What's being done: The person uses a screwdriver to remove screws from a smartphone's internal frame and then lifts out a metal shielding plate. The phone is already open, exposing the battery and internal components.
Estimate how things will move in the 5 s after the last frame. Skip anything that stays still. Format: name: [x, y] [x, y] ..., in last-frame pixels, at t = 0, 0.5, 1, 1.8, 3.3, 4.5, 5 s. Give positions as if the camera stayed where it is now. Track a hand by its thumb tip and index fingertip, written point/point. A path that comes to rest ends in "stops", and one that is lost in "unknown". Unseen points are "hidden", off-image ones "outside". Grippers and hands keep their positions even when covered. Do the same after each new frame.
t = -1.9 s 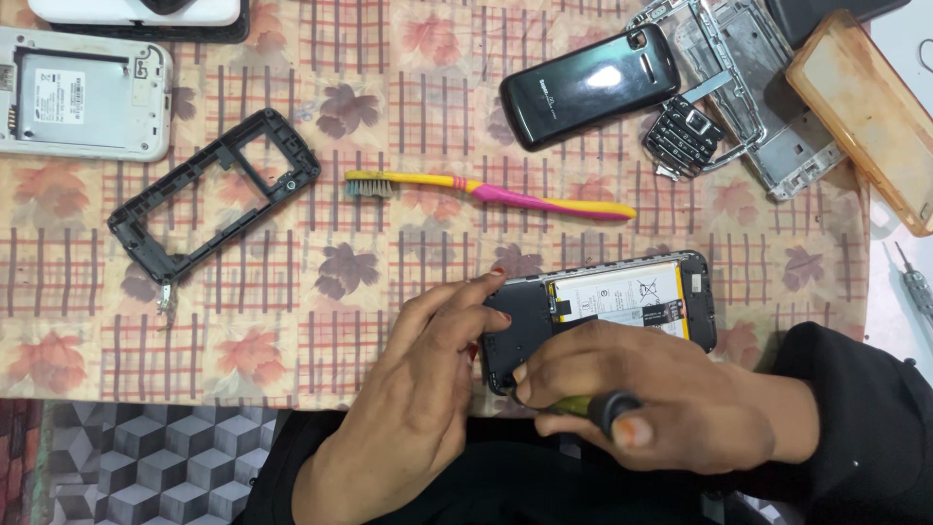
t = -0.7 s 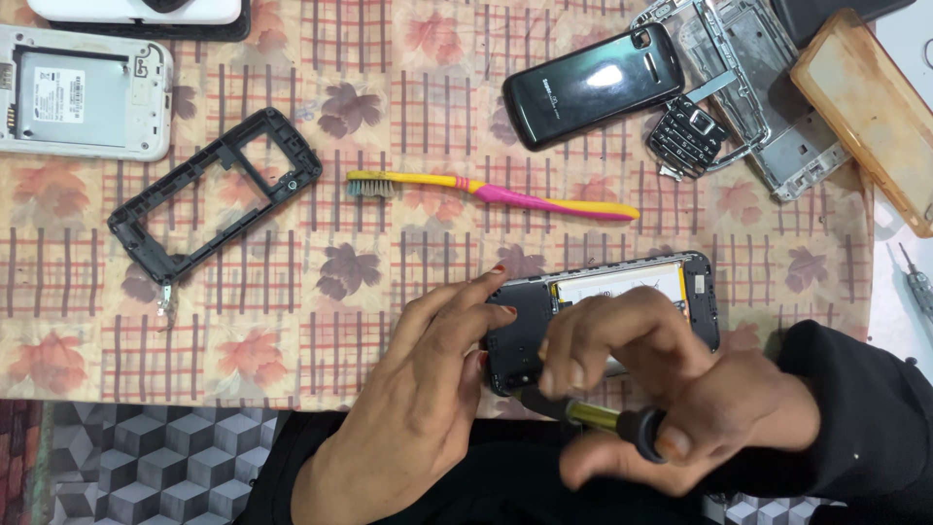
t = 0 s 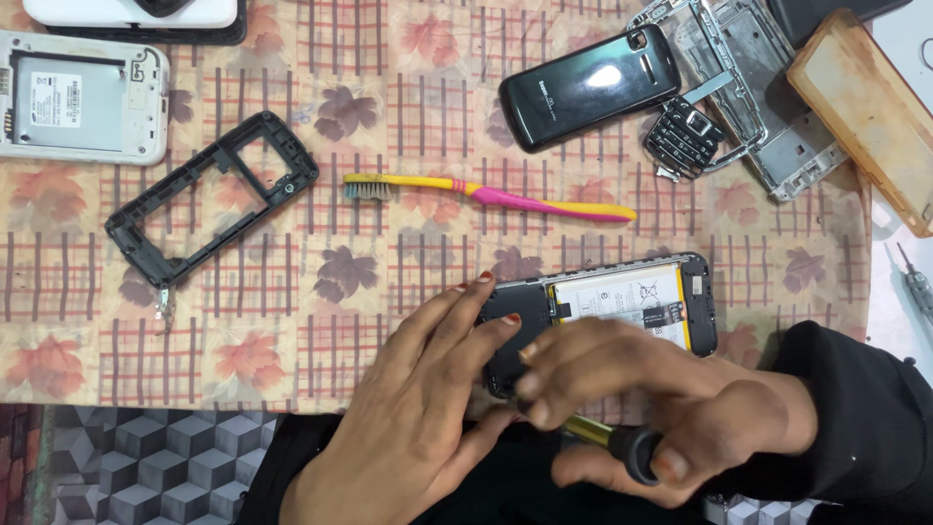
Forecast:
green and black screwdriver: [583, 429] [657, 357] [568, 278] [658, 160] [681, 169] [562, 414] [545, 419]
opened smartphone with exposed battery: [598, 315] [594, 317] [587, 347] [596, 325] [593, 326] [561, 331] [559, 328]
black shielding cover plate: [519, 330] [519, 330] [524, 332] [594, 201] hidden [684, 157] [684, 157]
left hand: [508, 417]/[502, 320] [512, 403]/[500, 313] [519, 383]/[501, 352] [521, 400]/[498, 303] [515, 401]/[488, 329] [496, 391]/[487, 322] [497, 393]/[485, 321]
right hand: [661, 440]/[558, 418] [622, 384]/[626, 341] [539, 415]/[515, 274] [600, 252]/[602, 149] [653, 206]/[610, 155] [586, 467]/[591, 453] [580, 437]/[562, 442]

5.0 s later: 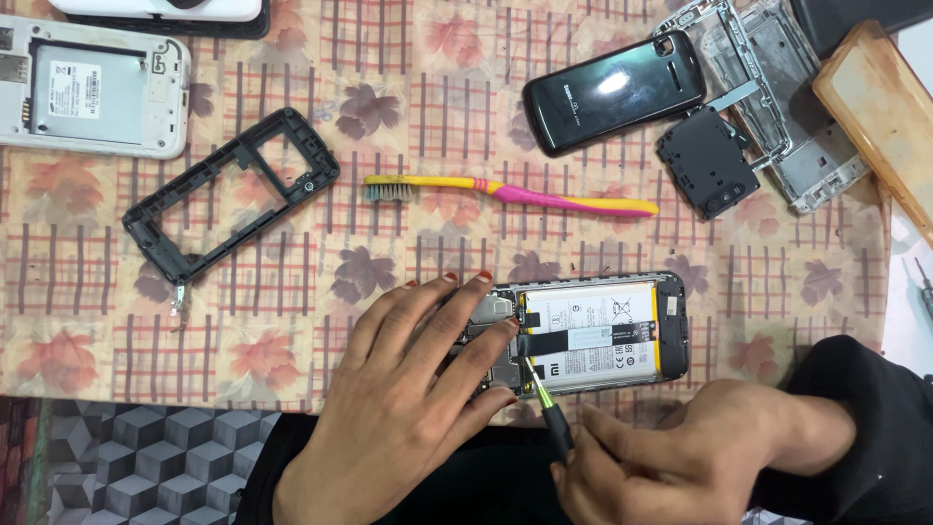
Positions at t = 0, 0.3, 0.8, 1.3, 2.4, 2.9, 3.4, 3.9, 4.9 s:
green and black screwdriver: [557, 426] [553, 427] [568, 424] [546, 405] [549, 467] [517, 467] [520, 463] [525, 458] [630, 397]
opened smartphone with exposed battery: [574, 335] [573, 335] [577, 339] [574, 338] [567, 335] [558, 335] stops
phone motherboard with metal shields: [499, 341] [499, 341] [499, 341] [499, 341] [499, 341] [499, 341] [499, 341] [489, 341] [373, 275]
left hand: [509, 398]/[500, 326] [509, 397]/[499, 328] [509, 395]/[494, 314] [509, 398]/[487, 313] [455, 361]/[455, 296] [458, 361]/[458, 302] [451, 388]/[460, 336] [455, 398]/[464, 366] [348, 325]/[343, 310]
right hand: [593, 445]/[574, 450] [572, 442]/[565, 443] [595, 447]/[586, 449] [571, 441]/[564, 437] [567, 475]/[573, 476] [538, 464]/[533, 485] [551, 467]/[542, 486] [552, 455]/[543, 480] [609, 447]/[596, 372]

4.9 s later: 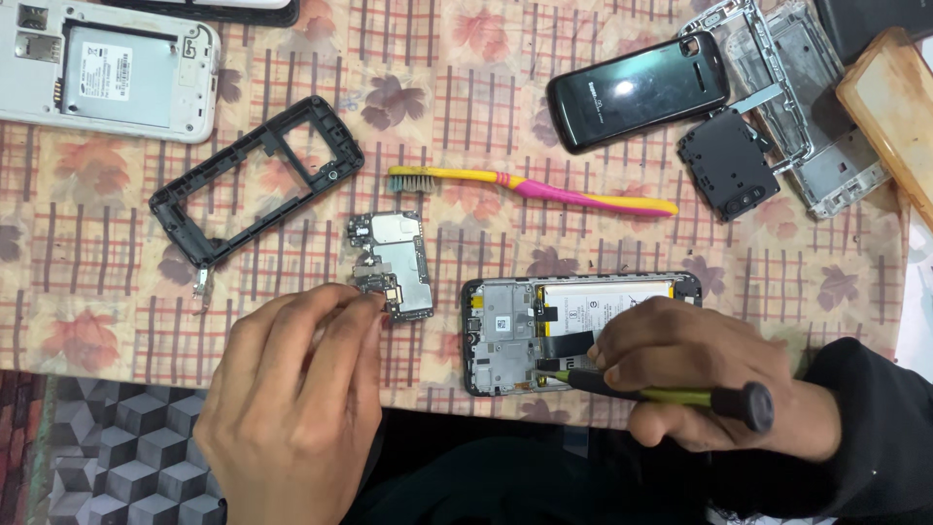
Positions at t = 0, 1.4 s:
green and black screwdriver: [656, 394] [805, 249]
yellow and pink toothbrush: [532, 188] [635, 298]
left hand: [368, 313]/[364, 298] [471, 411]/[412, 283]
right hand: [634, 443]/[621, 368] [742, 247]/[739, 246]

